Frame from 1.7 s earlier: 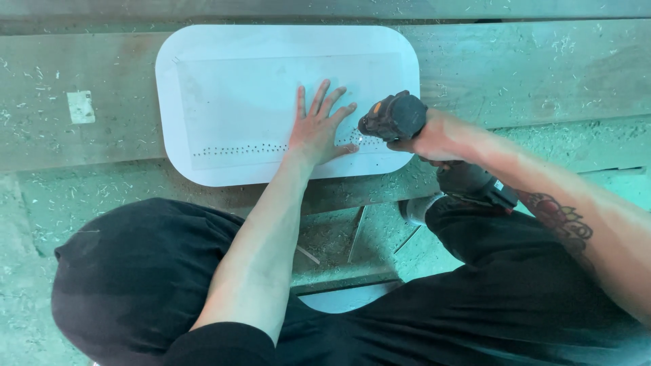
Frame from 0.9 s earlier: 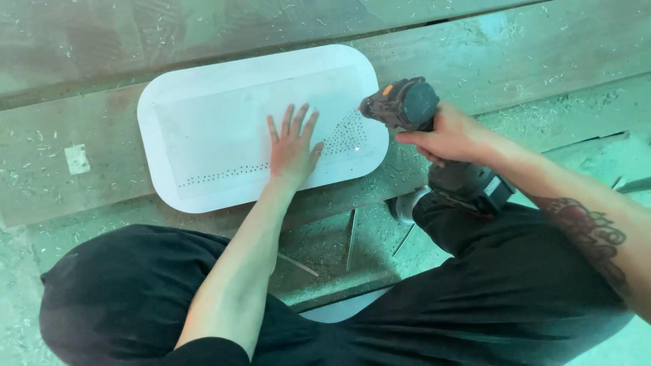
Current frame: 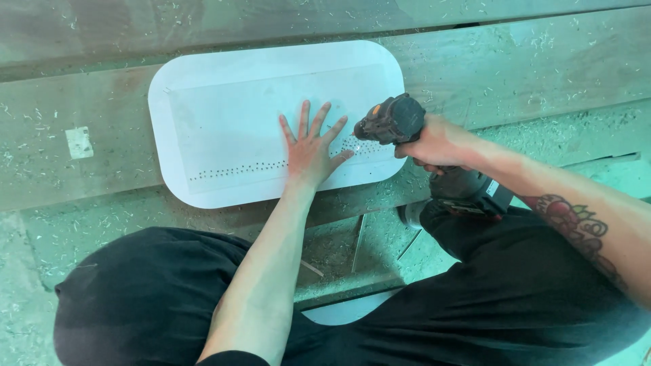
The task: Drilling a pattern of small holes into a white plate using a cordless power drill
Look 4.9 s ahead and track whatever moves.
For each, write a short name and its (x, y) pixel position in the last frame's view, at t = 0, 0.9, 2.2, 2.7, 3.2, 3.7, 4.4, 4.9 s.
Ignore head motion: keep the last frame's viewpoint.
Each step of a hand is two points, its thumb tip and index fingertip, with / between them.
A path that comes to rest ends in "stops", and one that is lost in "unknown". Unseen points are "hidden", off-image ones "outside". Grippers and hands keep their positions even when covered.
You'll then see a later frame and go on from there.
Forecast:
right hand: (398, 150)/(407, 153) (395, 151)/(408, 159) (396, 153)/(416, 161) (393, 153)/(413, 160) (393, 155)/(411, 162) (381, 147)/(401, 154) (383, 152)/(402, 158) (386, 151)/(401, 154)

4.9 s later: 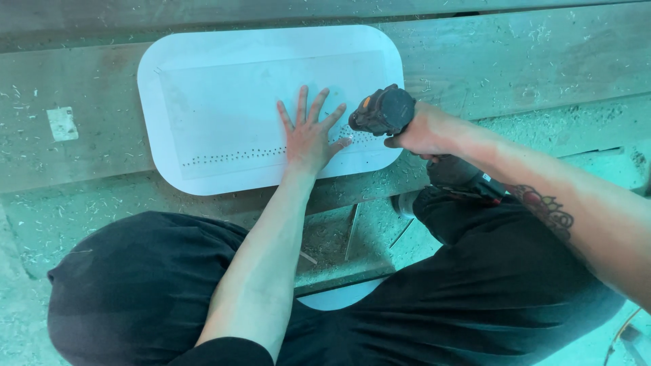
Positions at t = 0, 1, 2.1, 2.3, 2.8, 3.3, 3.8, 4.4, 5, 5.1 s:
black cordless power drill: (393, 115) (394, 114) (406, 106) (406, 106) (402, 106) (400, 109) (393, 111) stops
right hand: (383, 138)/(398, 142) (389, 144)/(383, 125) (397, 132)/(412, 139) (398, 132)/(413, 142) (398, 135)/(406, 140) (397, 136)/(404, 139) (383, 132)/(400, 141) stops

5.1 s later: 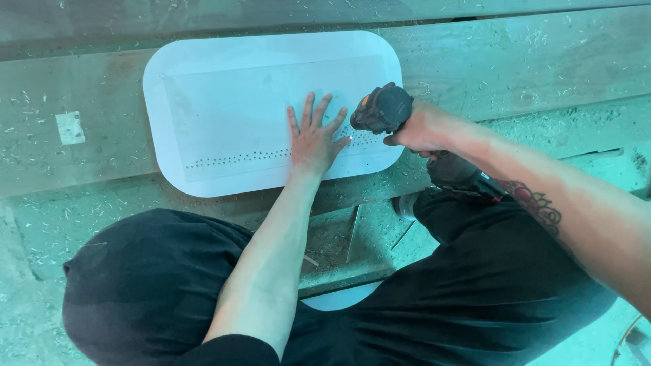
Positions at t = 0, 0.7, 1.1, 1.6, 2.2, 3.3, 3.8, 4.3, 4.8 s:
black cordless power drill: (391, 112) (391, 112) (413, 101) (435, 90) (406, 104) (400, 110) (389, 107) stops
left hand: (349, 140)/(347, 110) (349, 141)/(348, 111) (349, 140)/(346, 113) (354, 147)/(347, 134) (349, 140)/(344, 117) stops
right hand: (382, 135)/(400, 142) (377, 129)/(400, 144) (399, 128)/(412, 131) (418, 116)/(424, 121) (404, 131)/(410, 138) (398, 136)/(407, 144) (383, 132)/(401, 139) stops

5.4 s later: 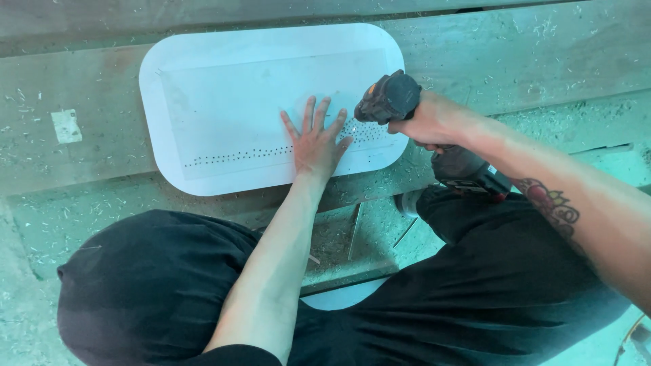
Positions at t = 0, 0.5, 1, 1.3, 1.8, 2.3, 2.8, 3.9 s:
black cordless power drill: (398, 102) (414, 88) (405, 96) (402, 100) (400, 102) (392, 102) (391, 102) (399, 104)
left hand: (349, 139)/(346, 114) (343, 146)/(353, 133) (347, 137)/(340, 110) stops
right hand: (385, 121)/(406, 136) (402, 119)/(419, 126) (398, 126)/(409, 135) (400, 128)/(410, 138) (400, 131)/(412, 141) (390, 128)/(407, 138) (389, 128)/(407, 138) (388, 124)/(406, 136)

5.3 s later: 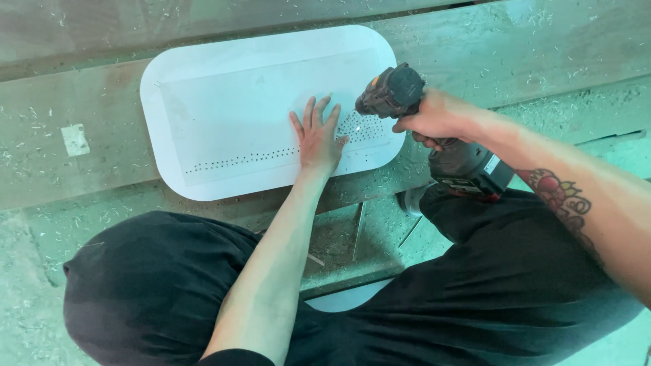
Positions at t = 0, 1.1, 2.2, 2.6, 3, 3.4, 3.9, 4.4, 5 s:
right hand: (397, 123)/(407, 129) (398, 127)/(411, 133) (391, 127)/(407, 138) (397, 125)/(410, 135) (399, 127)/(411, 136) (399, 124)/(411, 132) (382, 121)/(405, 127) (386, 112)/(398, 125) (406, 124)/(414, 128)

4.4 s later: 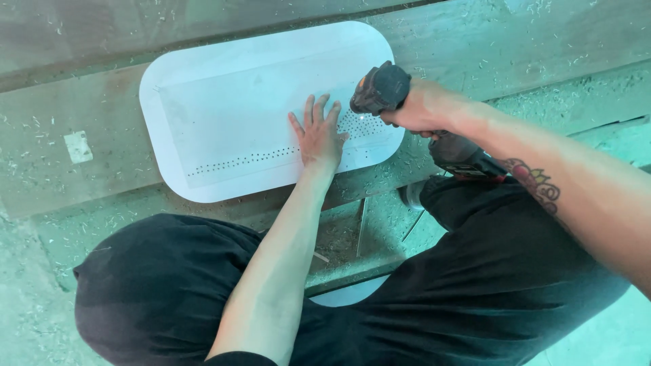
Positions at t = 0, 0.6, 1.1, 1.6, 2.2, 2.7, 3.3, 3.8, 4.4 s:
black cordless power drill: (388, 91) (402, 88) (421, 85) (402, 96) (397, 97) (399, 97) (394, 92) (387, 89) (389, 90)
left hand: (345, 138)/(339, 105) (345, 141)/(338, 106) (345, 124)/(332, 94) (354, 129)/(341, 95) stops
right hand: (380, 108)/(393, 121) (399, 119)/(409, 123) (402, 117)/(424, 131) (391, 121)/(407, 133) (391, 120)/(403, 130) (387, 114)/(398, 123) (391, 119)/(405, 127) (381, 113)/(400, 125) (385, 118)/(406, 128)

